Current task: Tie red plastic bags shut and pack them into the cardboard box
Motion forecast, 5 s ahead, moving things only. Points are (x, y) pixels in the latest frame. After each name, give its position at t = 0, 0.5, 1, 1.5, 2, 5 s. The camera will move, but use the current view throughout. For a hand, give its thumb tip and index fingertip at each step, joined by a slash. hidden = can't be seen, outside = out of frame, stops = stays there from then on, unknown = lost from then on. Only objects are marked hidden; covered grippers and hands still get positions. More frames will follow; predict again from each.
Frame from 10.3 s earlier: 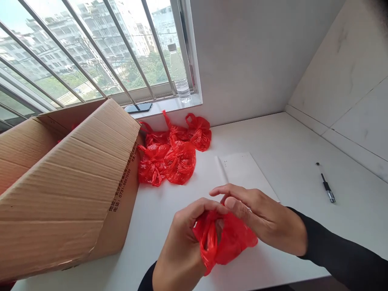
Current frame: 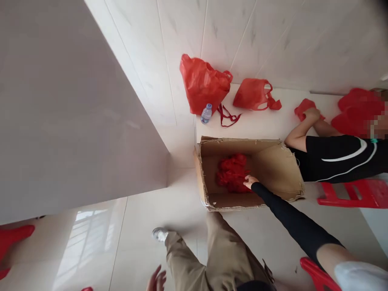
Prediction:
bunch of red plastic bags: (233, 173) (234, 168) (235, 168) (238, 163) (240, 168) outside
right hand: (241, 178)/(243, 176) (244, 180)/(244, 177) (240, 179)/(239, 176) (248, 162)/(248, 158) (240, 169)/(242, 163) outside

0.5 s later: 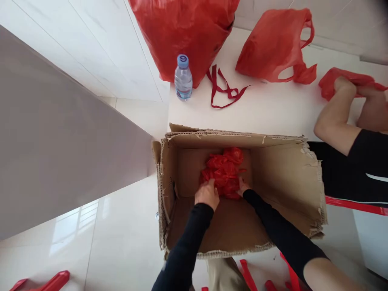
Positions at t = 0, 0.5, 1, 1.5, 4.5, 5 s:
bunch of red plastic bags: (223, 173) (225, 169) (230, 165) (231, 169) hidden hidden
left hand: (216, 190)/(215, 181) (218, 172)/(216, 165) (208, 177)/(204, 172) (226, 186)/(222, 178) unknown
right hand: (234, 186)/(236, 181) (229, 184)/(228, 179) (243, 163)/(244, 158) (232, 170)/(235, 161) unknown

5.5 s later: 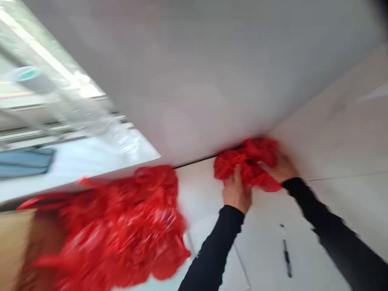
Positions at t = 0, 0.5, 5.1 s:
bunch of red plastic bags: (250, 164) (264, 179) (264, 179)
left hand: (247, 189)/(237, 167) outside outside
right hand: (260, 162)/(267, 150) (247, 284)/(241, 262) unknown

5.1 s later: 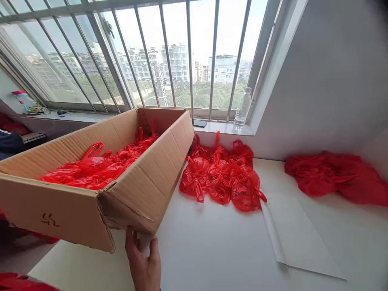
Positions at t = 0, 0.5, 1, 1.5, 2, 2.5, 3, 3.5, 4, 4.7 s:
small red plastic bag: (315, 181) (315, 181) (321, 178) (343, 211) outside outside (272, 290) (280, 287) (284, 286) outside
open cardboard box with printed text: (109, 174) (168, 162) stops

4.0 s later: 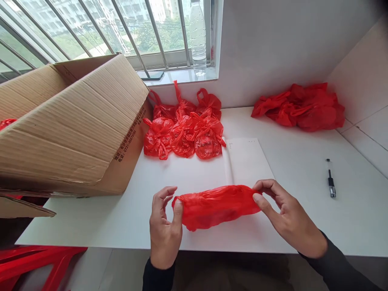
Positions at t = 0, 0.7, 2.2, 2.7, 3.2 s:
small red plastic bag: (215, 207) (219, 208) (213, 225) (218, 226) (215, 224)
left hand: (182, 199)/(179, 190) (181, 199)/(183, 196) (165, 220)/(174, 233) (173, 221)/(185, 230) (169, 218)/(186, 212)
right hand: (254, 195)/(251, 190) (272, 211)/(276, 199) (227, 212)/(213, 205) (233, 214)/(215, 204) (235, 236)/(219, 223)

